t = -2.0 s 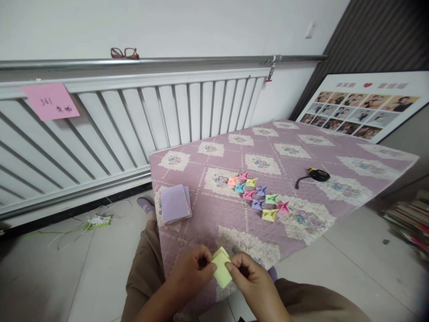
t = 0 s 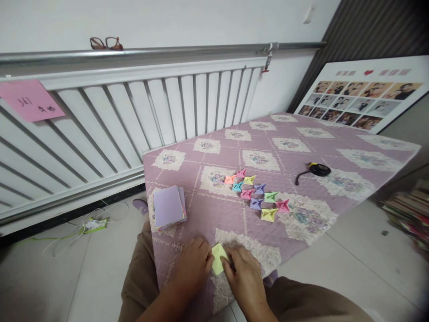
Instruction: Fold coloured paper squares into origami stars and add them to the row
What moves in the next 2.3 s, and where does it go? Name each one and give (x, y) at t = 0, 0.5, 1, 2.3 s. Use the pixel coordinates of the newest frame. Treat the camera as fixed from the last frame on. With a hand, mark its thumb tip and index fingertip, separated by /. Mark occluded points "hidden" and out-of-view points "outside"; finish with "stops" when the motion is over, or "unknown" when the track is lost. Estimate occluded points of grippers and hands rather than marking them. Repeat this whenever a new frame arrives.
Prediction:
right hand: (225, 257)/(224, 253) (226, 257)/(223, 248) (226, 260)/(223, 260) (228, 262)/(222, 265)

